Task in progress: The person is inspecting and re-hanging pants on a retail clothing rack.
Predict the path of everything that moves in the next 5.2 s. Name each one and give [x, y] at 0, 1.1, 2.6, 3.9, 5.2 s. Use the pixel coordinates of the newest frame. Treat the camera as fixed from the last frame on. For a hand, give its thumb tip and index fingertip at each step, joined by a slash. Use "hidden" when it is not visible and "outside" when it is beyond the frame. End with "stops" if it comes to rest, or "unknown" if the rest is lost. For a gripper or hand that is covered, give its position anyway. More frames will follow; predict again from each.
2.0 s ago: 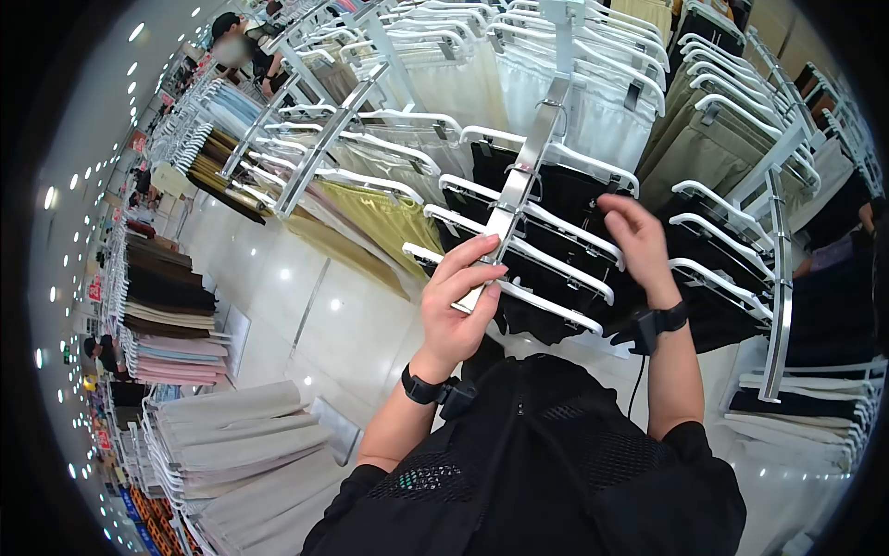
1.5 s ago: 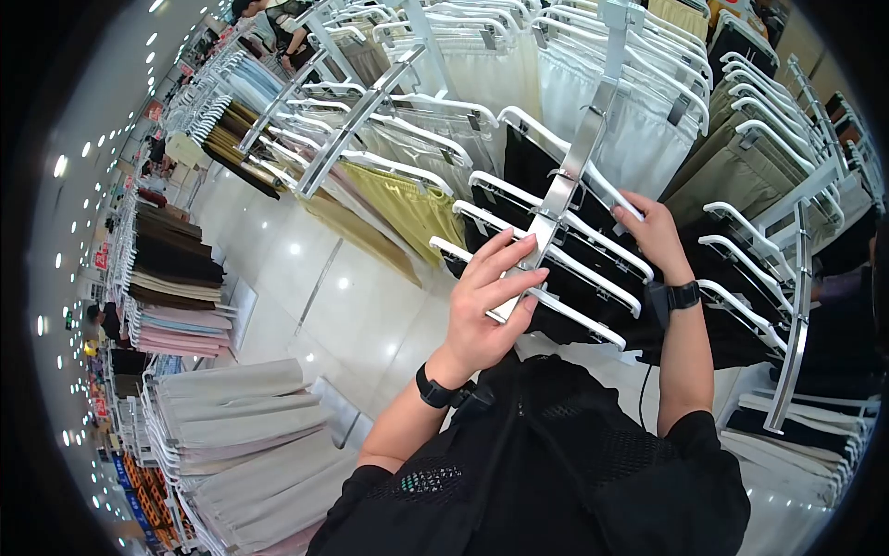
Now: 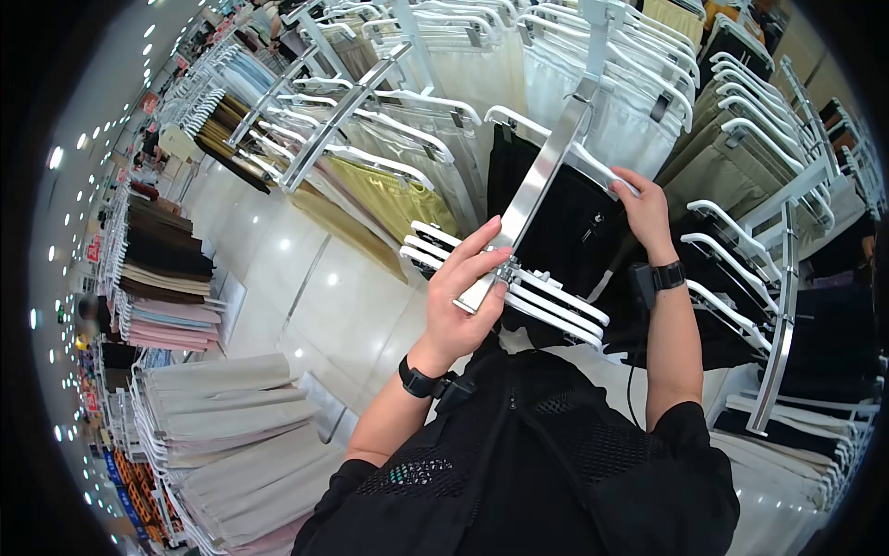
black shorts on white clip hanger: [518, 275] [525, 277] [554, 197] [557, 186] [567, 198]
right hand: [616, 180]/[614, 169] [645, 193]/[646, 177] [605, 222]/[607, 211] [608, 217]/[613, 210] [591, 319]/[579, 305]

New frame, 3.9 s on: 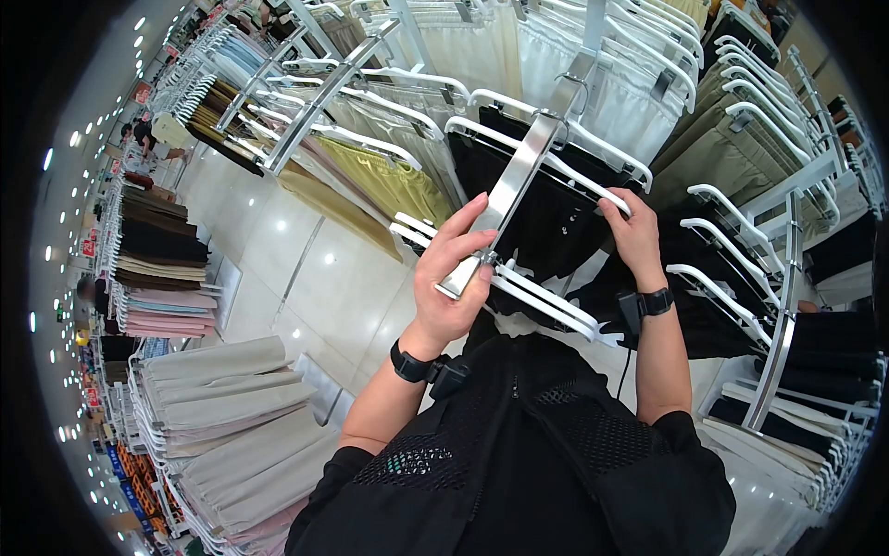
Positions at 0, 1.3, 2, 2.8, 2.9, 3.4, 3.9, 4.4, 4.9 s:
black shorts on white clip hanger: [503, 274] [504, 277] [502, 279] [501, 275] [502, 275] [504, 268] [504, 264] [515, 224] [523, 206]
right hand: [602, 197]/[607, 190] [582, 304]/[571, 288] [558, 330]/[546, 294] [559, 315]/[548, 281] [557, 317]/[545, 283] [553, 307]/[544, 277] [559, 285]/[544, 271] [564, 256]/[560, 239] [569, 242]/[565, 225]

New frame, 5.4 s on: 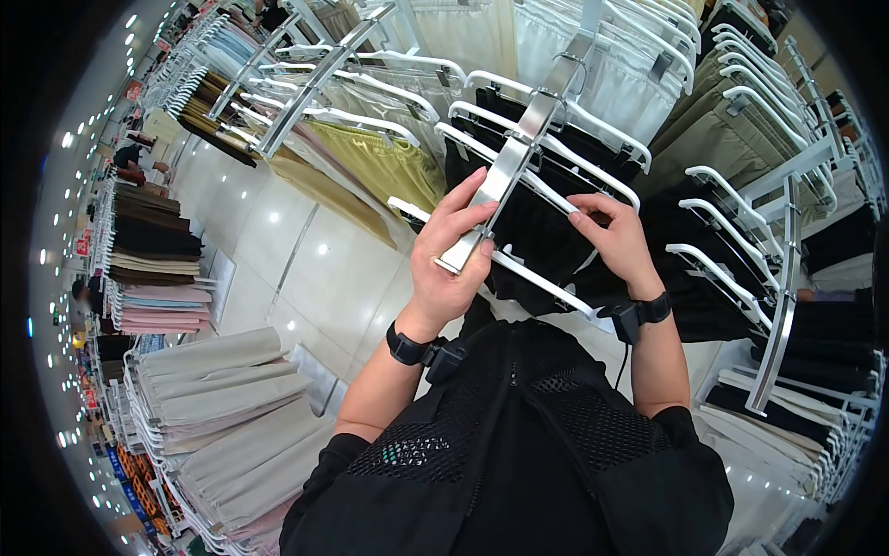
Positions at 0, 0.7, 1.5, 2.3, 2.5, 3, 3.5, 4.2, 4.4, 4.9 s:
black shorts on white clip hanger: [499, 261] [497, 255] [504, 230] [503, 224] [504, 225] [505, 222] [513, 236] stops
left hand: [491, 242]/[496, 203] [490, 239]/[487, 187] [489, 241]/[476, 177] [489, 240]/[478, 178] [490, 238]/[476, 177] [490, 237]/[476, 175] [489, 236]/[477, 177] [491, 238]/[474, 179] [488, 237]/[470, 178] [477, 236]/[464, 182]
right hand: [573, 214]/[570, 198] [553, 286]/[539, 261] [564, 261]/[555, 238] [558, 262]/[549, 238] [557, 263]/[549, 237] [559, 271]/[552, 242] [627, 304]/[628, 283] [785, 381]/[789, 369] [791, 401]/[797, 379] [774, 392]/[769, 382]

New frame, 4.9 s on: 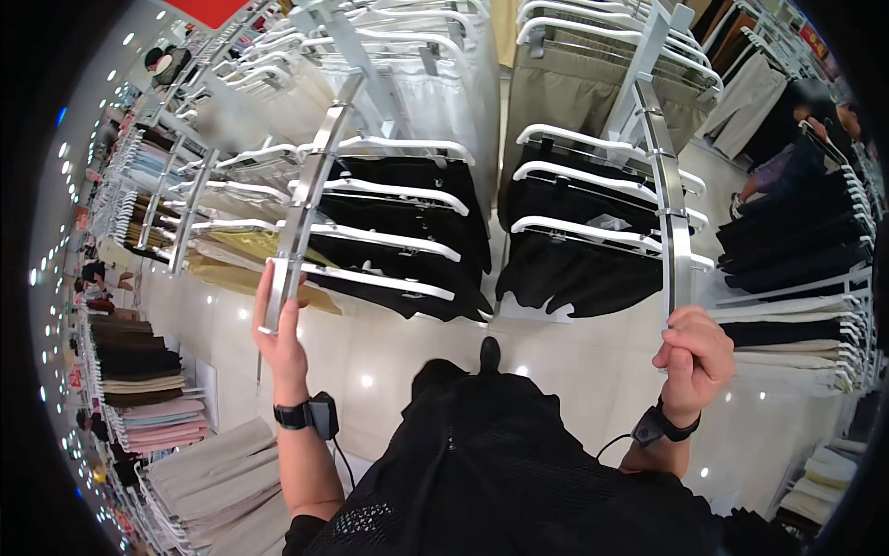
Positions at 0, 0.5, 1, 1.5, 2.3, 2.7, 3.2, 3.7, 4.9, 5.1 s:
white clip hanger: [618, 238] [618, 238] [618, 238] [618, 238] [618, 238] [618, 238] [618, 238] [618, 238] [638, 253] [641, 262]
black shorts with white tag: [583, 274] [583, 274] [583, 274] [583, 274] [583, 274] [583, 274] [583, 274] [583, 274] [621, 284] [617, 294]
left hand: [297, 292]/[278, 254] [361, 394]/[332, 372] [491, 512]/[493, 516] [420, 475]/[422, 471] [458, 441]/[463, 442] [461, 411]/[461, 410] [434, 409]/[434, 412] [436, 354]/[439, 358] [550, 303]/[533, 268] [580, 299]/[573, 285]
right hand: [674, 344]/[667, 332] [695, 304]/[677, 287] [692, 275]/[674, 256] [688, 304]/[672, 286] [688, 323]/[666, 314] [683, 334]/[666, 329] [693, 337]/[674, 325] [678, 356]/[681, 343] [579, 289]/[579, 263] [587, 301]/[584, 273]

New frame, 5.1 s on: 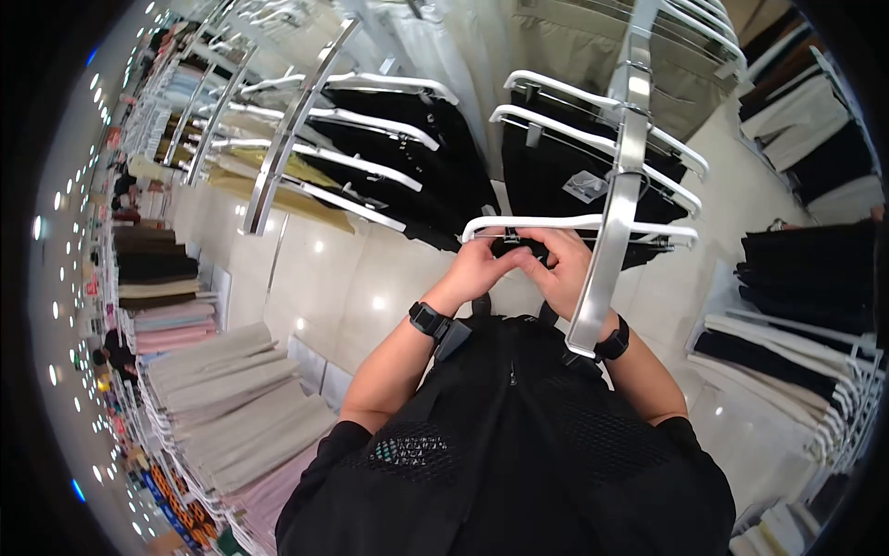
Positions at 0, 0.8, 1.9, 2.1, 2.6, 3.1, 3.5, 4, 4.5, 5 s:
white clip hanger: [586, 222] [581, 206] [555, 216] [556, 217] [532, 222] [530, 251] [545, 221] [533, 254] [528, 251] [512, 270]
black shorts with white tag: [569, 253] [558, 245] [540, 252] [525, 257] [528, 265] [556, 267] [582, 264] [589, 278] [578, 293] [577, 302]
left hand: [524, 251]/[522, 235] [516, 240]/[518, 228] [485, 253]/[489, 246] [481, 257]/[487, 253] [520, 271]/[524, 237] [574, 275]/[565, 262] [596, 269]/[605, 233] [605, 277]/[610, 249] [595, 293]/[602, 274] [583, 302]/[587, 287]
right hand: [517, 253]/[521, 223] [505, 222]/[514, 198] [574, 261]/[571, 239] [639, 249]/[652, 230] [612, 249]/[645, 212] [617, 265]/[632, 243] [627, 265]/[636, 259] [639, 273]/[660, 238] [607, 288]/[613, 259] [601, 293]/[602, 266]

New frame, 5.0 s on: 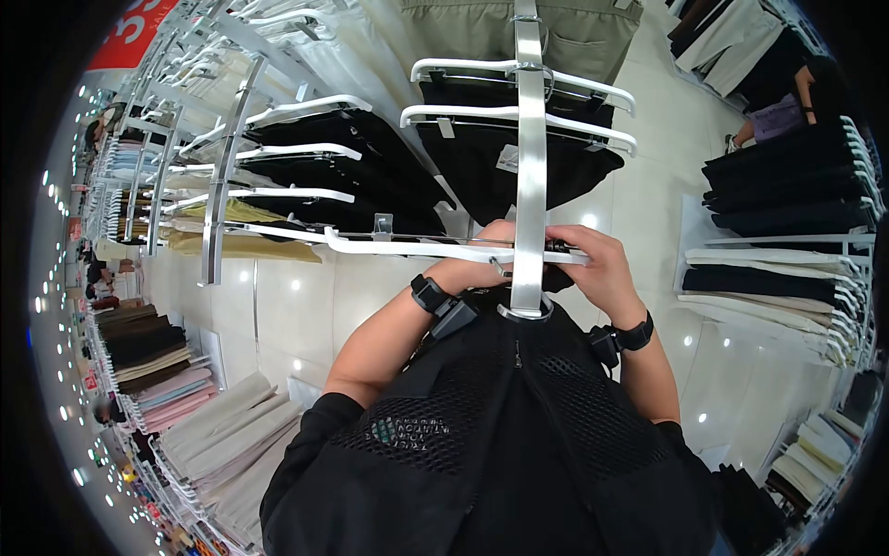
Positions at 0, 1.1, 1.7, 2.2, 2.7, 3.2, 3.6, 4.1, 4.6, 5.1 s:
white clip hanger: [458, 252] [523, 178] [496, 171] stops
black shorts with white tag: [545, 271] [451, 268] [433, 304] [398, 343] [379, 370] [376, 381] [369, 392] [403, 376] [394, 403] [396, 395]
left hand: [539, 267]/[541, 251] [444, 254]/[442, 246] [412, 302]/[412, 292] [368, 346]/[375, 331] [318, 337]/[331, 338] [324, 359]/[330, 347] [351, 365]/[373, 367] [367, 325]/[402, 330] [381, 348]/[406, 362] [402, 388]/[408, 362]
right hand: [556, 255]/[549, 226] [621, 227]/[634, 171] [537, 270]/[532, 248] [422, 320]/[415, 299] [447, 354]/[443, 338] [432, 375]/[431, 359] [392, 390]/[384, 381] [402, 436]/[389, 426] [423, 400]/[427, 375] [425, 398]/[418, 381]

